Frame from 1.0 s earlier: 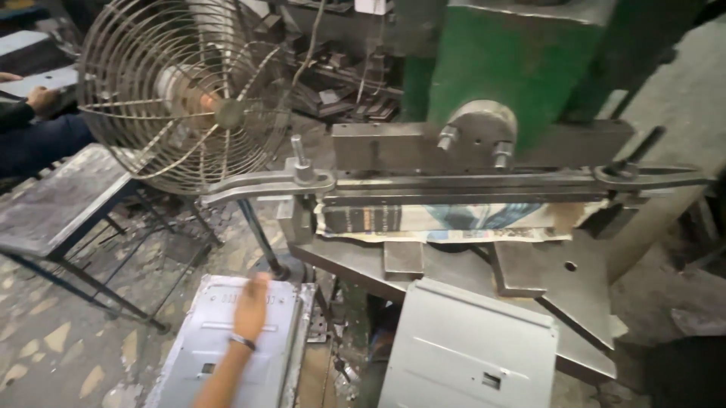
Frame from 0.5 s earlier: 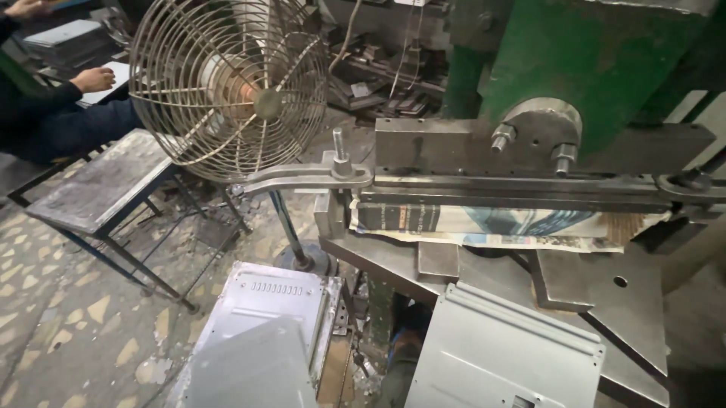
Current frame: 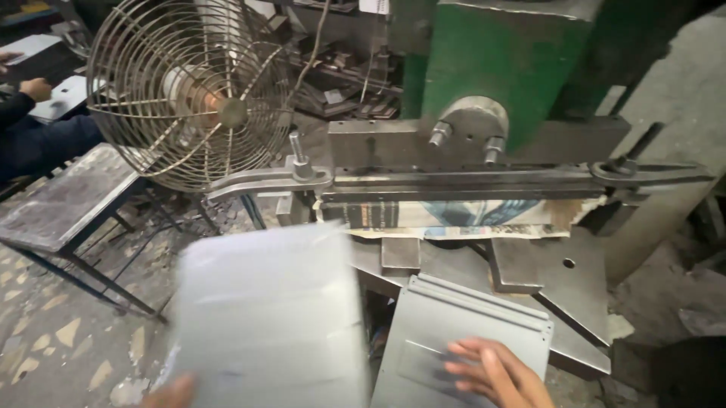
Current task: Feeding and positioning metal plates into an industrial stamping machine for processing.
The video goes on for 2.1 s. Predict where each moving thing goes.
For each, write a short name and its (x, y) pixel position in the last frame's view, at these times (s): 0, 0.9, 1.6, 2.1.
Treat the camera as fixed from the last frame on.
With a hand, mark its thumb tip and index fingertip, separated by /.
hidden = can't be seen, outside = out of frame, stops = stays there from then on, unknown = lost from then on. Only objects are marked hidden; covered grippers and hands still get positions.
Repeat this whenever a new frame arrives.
gray metal plate with vent slots and square cutout: (270, 325) (475, 261) (477, 260) (417, 304)
left hand: (216, 402)/(216, 373) (417, 245)/(430, 248) (430, 325)/(430, 299) (343, 262)/(352, 252)
right hand: (491, 352)/(470, 343) (530, 245)/(526, 254) (541, 263)/(534, 269) (525, 359)/(622, 303)

